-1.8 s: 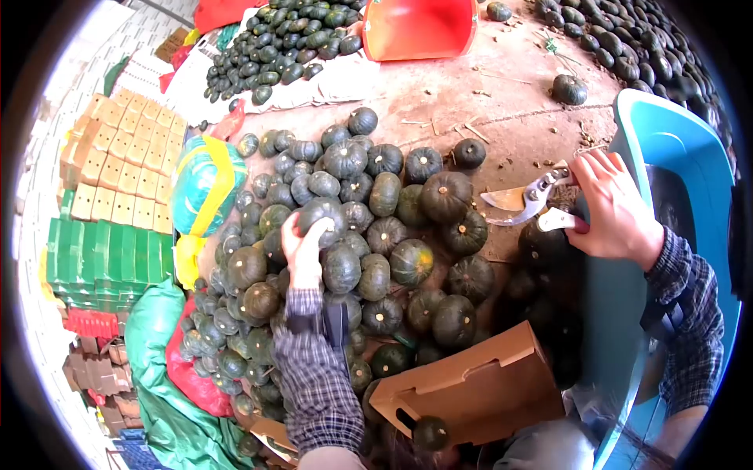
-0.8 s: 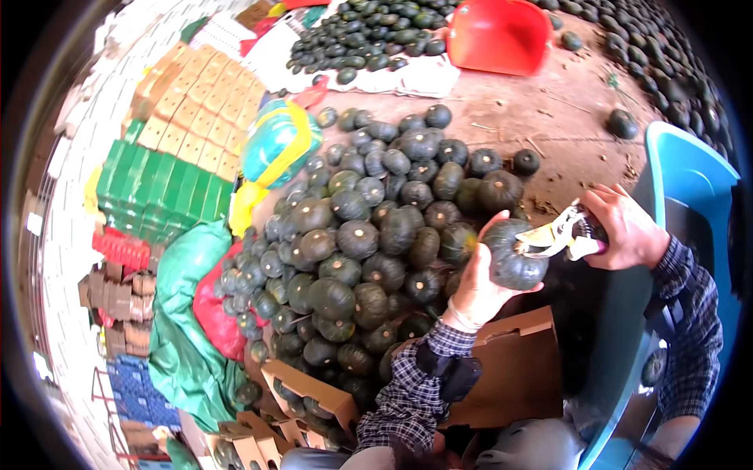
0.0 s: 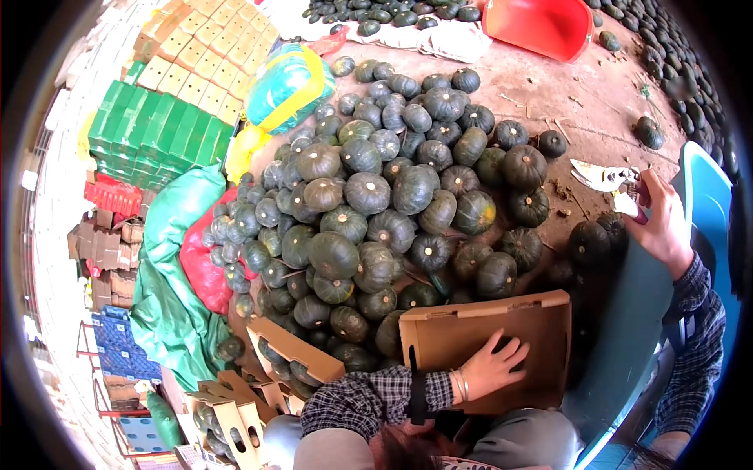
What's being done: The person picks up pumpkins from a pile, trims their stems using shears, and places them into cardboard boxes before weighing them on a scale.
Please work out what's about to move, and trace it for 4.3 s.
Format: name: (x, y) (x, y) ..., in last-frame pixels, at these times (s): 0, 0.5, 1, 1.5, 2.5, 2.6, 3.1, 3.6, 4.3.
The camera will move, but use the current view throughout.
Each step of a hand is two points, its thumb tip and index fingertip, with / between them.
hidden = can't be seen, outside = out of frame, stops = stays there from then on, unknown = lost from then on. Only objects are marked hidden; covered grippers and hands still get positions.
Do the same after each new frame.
pruning shears: (613, 181) (609, 184) (607, 189) (606, 199) (607, 202) (605, 202) (612, 202) (609, 215) (606, 220)
dark green pumpkin: (504, 349) (490, 390) stops
green pumpkin with orange patch: (509, 135) (509, 135) (509, 135) (509, 135) (518, 134) (518, 134) (486, 155) (480, 389) (519, 369)
left hand: (508, 377)/(525, 366) (342, 196)/(332, 173) (455, 415)/(472, 413) (466, 360)/(490, 349) (529, 149)/(518, 115) (527, 152)/(517, 116) (474, 141)/(483, 136) (475, 404)/(489, 366) (510, 307)/(502, 299)
right hand: (633, 211)/(644, 192) (637, 213)/(645, 190) (635, 218)/(641, 192) (633, 224)/(640, 197) (637, 230)/(643, 201) (637, 230)/(643, 204) (636, 232)/(645, 204) (636, 236)/(641, 208) (634, 240)/(640, 209)

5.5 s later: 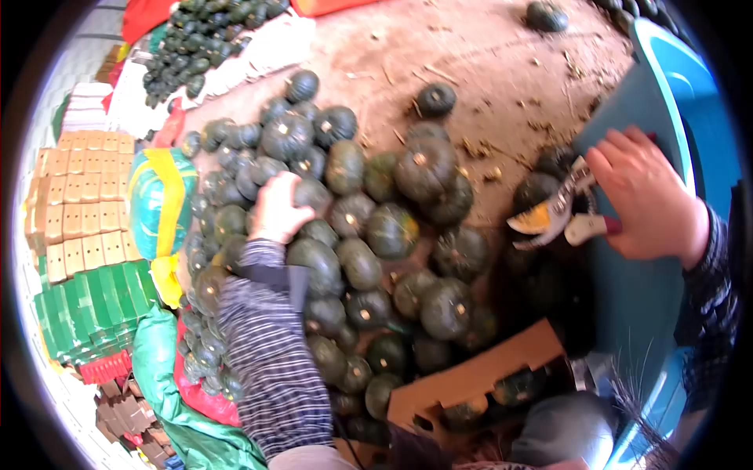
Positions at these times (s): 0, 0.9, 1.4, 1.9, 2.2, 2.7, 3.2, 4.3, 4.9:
pruning shears: (561, 211) (592, 201) (583, 188) (572, 205) (571, 209) (571, 188) hidden hidden hidden
brown cardboard box: (482, 388) (482, 388) (482, 388) (487, 385) (472, 402) (473, 389) (329, 441) (290, 459) (290, 459)
dark green pumpkin: (506, 392) (506, 392) (506, 392) (507, 390) (499, 408) (496, 399) outside hidden hidden
small dark green pumpkin: (465, 406) (465, 406) (465, 406) (461, 406) (450, 420) (438, 402) (290, 463) hidden hidden
brownish green pumpkin: (465, 408) (465, 408) (465, 408) (471, 411) (463, 437) (469, 416) (288, 464) hidden hidden
green pumpkin with orange patch: (518, 388) (518, 388) (518, 388) (533, 363) (527, 383) (534, 374) (352, 454) hidden hidden
dark green pumpkin: hidden (428, 416) (428, 395) (426, 390) (419, 399) (422, 382) (253, 436) hidden hidden
left hand: (306, 210)/(295, 179) (446, 426)/(432, 424) (489, 450)/(499, 444) (475, 418)/(477, 411) (467, 433)/(460, 422) (454, 422)/(450, 411) outside/(295, 466) outside (465, 382)/(458, 373)
right hand: (615, 216)/(605, 170) (605, 248)/(606, 193) (602, 215)/(598, 177) (601, 234)/(604, 193) (602, 241)/(607, 197) (603, 217)/(601, 178) (607, 223)/(604, 181) (603, 180)/(577, 132) unknown

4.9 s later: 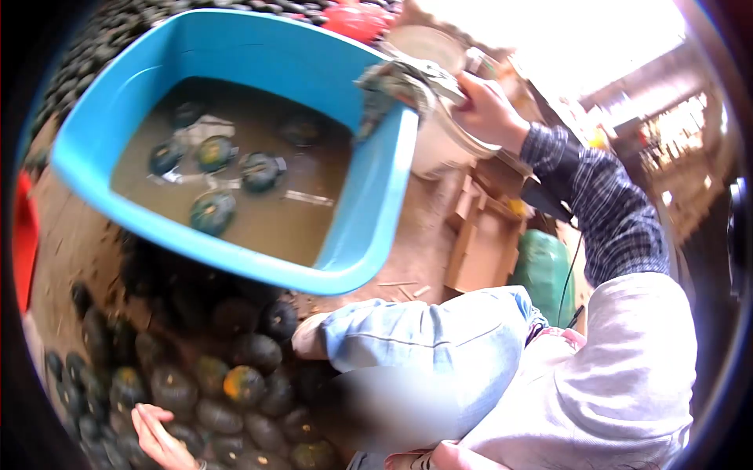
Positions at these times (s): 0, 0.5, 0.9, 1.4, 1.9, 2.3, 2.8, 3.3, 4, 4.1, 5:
pruning shears: (441, 85) (467, 255) (433, 271) (340, 311) (159, 367) (102, 342) (70, 264) (87, 283) (99, 264) (98, 263) (90, 269)
brown cardboard box: (485, 244) hidden hidden hidden (143, 344) (165, 330) stops
ribbed green pumpkin: (134, 450) (134, 450) (134, 450) (134, 450) (134, 450) (134, 450) (123, 438) (186, 433) stops
dark green pumpkin: hidden hidden hidden hidden hidden hidden hidden (122, 462) (204, 445) (228, 447) (228, 447)
left hand: (136, 407)/(154, 409) (151, 404)/(136, 393) (185, 448)/(160, 442) (227, 430)/(193, 410) (228, 457)/(223, 455) (178, 433)/(161, 429) (131, 427)/(114, 434) (139, 444)/(133, 455) outside/(138, 447) outside/(116, 458) unknown
right hand: (450, 109)/(453, 95) (457, 257)/(461, 261) (469, 232)/(468, 233) (527, 103)/(535, 77) (136, 328)/(118, 347) (92, 285)/(61, 304) (74, 218)/(52, 223) (90, 251)/(79, 238) (104, 233)/(89, 225) (104, 233)/(89, 224) (96, 247)/(84, 224)

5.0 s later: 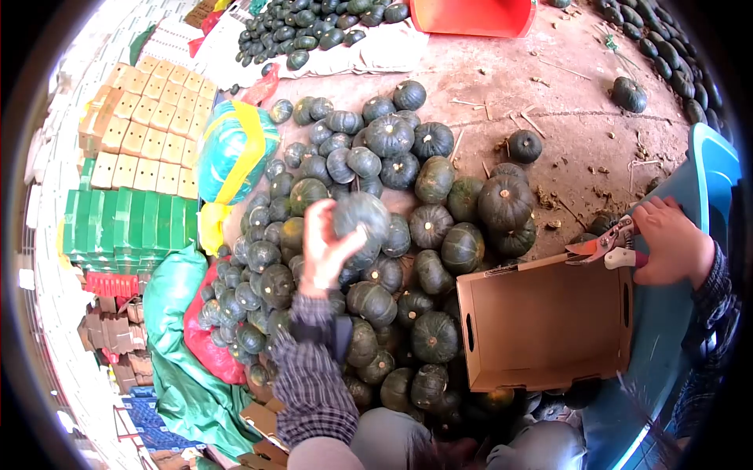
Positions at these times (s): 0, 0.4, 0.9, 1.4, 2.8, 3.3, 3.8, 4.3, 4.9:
pruning shears: (607, 242) (605, 240) (610, 244) (615, 254) (607, 248) (611, 251) (611, 257) (607, 247) (599, 208)
grey-green pumpkin: (361, 220) (504, 309) (491, 328) stops
dark green pumpkin: hidden (355, 234) (358, 230) (393, 362) stops
dark green pumpkin: hidden hidden hidden (353, 228) (360, 228) (502, 308) (519, 295) stops
grey-green pumpkin: hidden hidden hidden hidden hidden (343, 196) (352, 194) (357, 203) (533, 236)
left hand: (361, 230)/(340, 200) (518, 328)/(506, 298) (363, 246)/(345, 210) (407, 379)/(406, 353) (378, 242)/(353, 221) (497, 320)/(504, 276) (382, 191)/(350, 180) (343, 199)/(361, 182) (474, 246)/(521, 192)
right hand: (636, 268)/(648, 229) (636, 269)/(645, 226) (643, 267)/(646, 229) (649, 272)/(649, 235) (640, 271)/(648, 234) (644, 272)/(648, 234) (645, 274)/(649, 237) (642, 268)/(648, 231) (639, 242)/(643, 185)

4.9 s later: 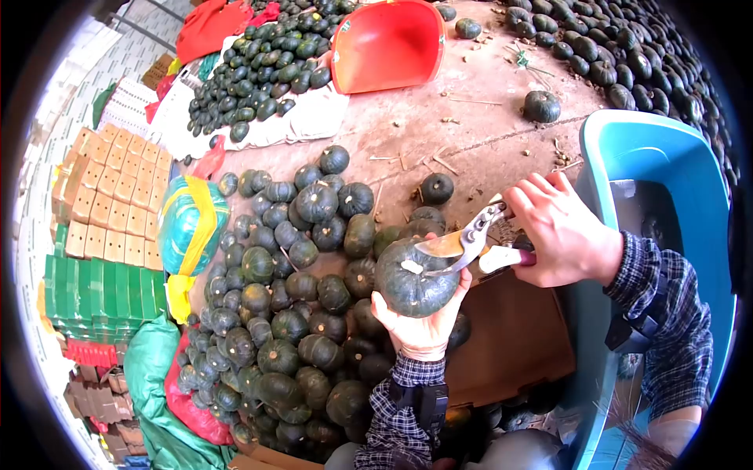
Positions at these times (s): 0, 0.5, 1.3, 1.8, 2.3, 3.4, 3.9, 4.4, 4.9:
pruning shears: (473, 239) (482, 233) (489, 229) (487, 233) (484, 222) (495, 237) stops
grey-green pumpkin: (416, 276) (435, 288) (486, 349) stops
dark green pumpkin: (328, 232) (328, 232) (329, 230) (317, 241) (461, 320) (507, 303) stops
large grey-green pumpkin: (316, 202) (316, 202) (316, 202) (316, 202) (316, 202) (316, 202) (314, 203) (325, 218) (325, 218)
dark green pumpkin: (355, 199) (355, 199) (355, 199) (355, 199) (355, 199) (355, 199) (355, 199) (368, 194) (354, 381)
left hand: (360, 294)/(402, 241) (419, 296)/(437, 261) (331, 239)/(308, 219) (326, 232)/(303, 224) (449, 318)/(447, 289) (341, 241)/(310, 224) (367, 205)/(347, 180) (380, 209)/(360, 174) (322, 374)/(318, 340)
right hand: (526, 256)/(518, 203) (530, 230)/(532, 213) (532, 234)/(520, 206) (531, 233)/(521, 204) (534, 223)/(528, 194) (538, 245)/(524, 208) (536, 245)/(518, 207) (539, 242)/(520, 206) (542, 242)/(526, 207)

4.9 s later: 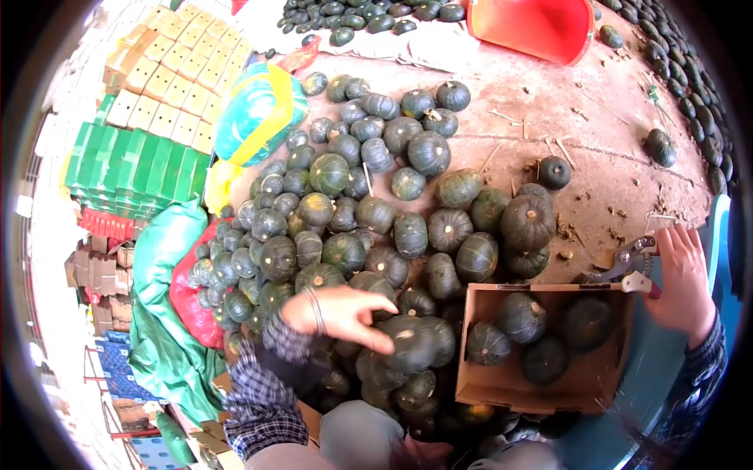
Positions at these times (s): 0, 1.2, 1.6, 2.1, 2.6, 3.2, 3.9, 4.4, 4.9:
pruning shears: (625, 258) (622, 266) (628, 266) (615, 272) (461, 450) (424, 456) (510, 414) (568, 326) (489, 400)
dark green pumpkin: (407, 344) (393, 354) (393, 354) hidden hidden hidden hidden hidden hidden
grey-green pumpkin with stem: (356, 182) (364, 179) (357, 259) (388, 395) (410, 438) (367, 457) (418, 435) hidden hidden
dark green pumpkin: hidden hidden hidden (409, 271) (409, 271) (409, 271) (409, 271) (407, 269) (358, 370)
left hand: (386, 330)/(390, 287) (378, 188)/(355, 163) (351, 275)/(343, 233) (348, 394)/(400, 358) (369, 423)/(406, 409) (341, 457)/(346, 432) (423, 396)/(405, 361) (429, 274)/(412, 237) (347, 371)/(375, 351)
right hand: (657, 283)/(663, 245) (649, 287)/(656, 248) (655, 280)/(662, 231) (648, 288)/(658, 254) (499, 469)/(513, 453) outside/(459, 464) (517, 445)/(560, 424) (594, 357)/(617, 334) (524, 418)/(554, 380)

